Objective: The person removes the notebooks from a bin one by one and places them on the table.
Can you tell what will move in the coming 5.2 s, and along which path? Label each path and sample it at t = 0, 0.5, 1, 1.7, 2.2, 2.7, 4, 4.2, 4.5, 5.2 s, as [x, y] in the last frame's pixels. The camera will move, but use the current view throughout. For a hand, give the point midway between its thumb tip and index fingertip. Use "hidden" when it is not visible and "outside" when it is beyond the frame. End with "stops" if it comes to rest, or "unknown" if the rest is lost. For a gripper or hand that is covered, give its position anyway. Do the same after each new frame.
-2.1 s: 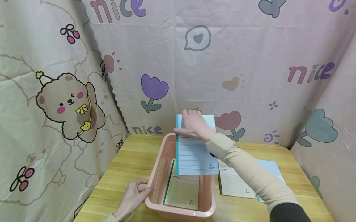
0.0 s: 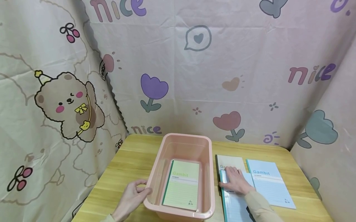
right hand: [220, 179] [219, 181] [217, 175] [200, 149] [170, 155] [168, 160] [172, 172] [172, 172] [173, 172] [170, 169]

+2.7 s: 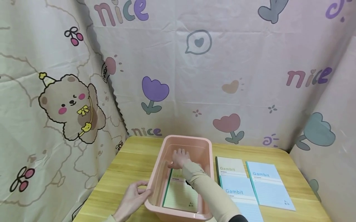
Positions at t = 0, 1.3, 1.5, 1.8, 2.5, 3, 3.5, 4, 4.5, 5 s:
light green Gambit notebook: [182, 186] [182, 186] [182, 186] [182, 186] [182, 183] [183, 179] [185, 175] [188, 171] [189, 157] [209, 147]
right hand: [168, 162] [172, 173] [172, 174] [173, 174] [170, 170] [169, 166] [169, 161] [171, 157] [171, 141] [188, 130]

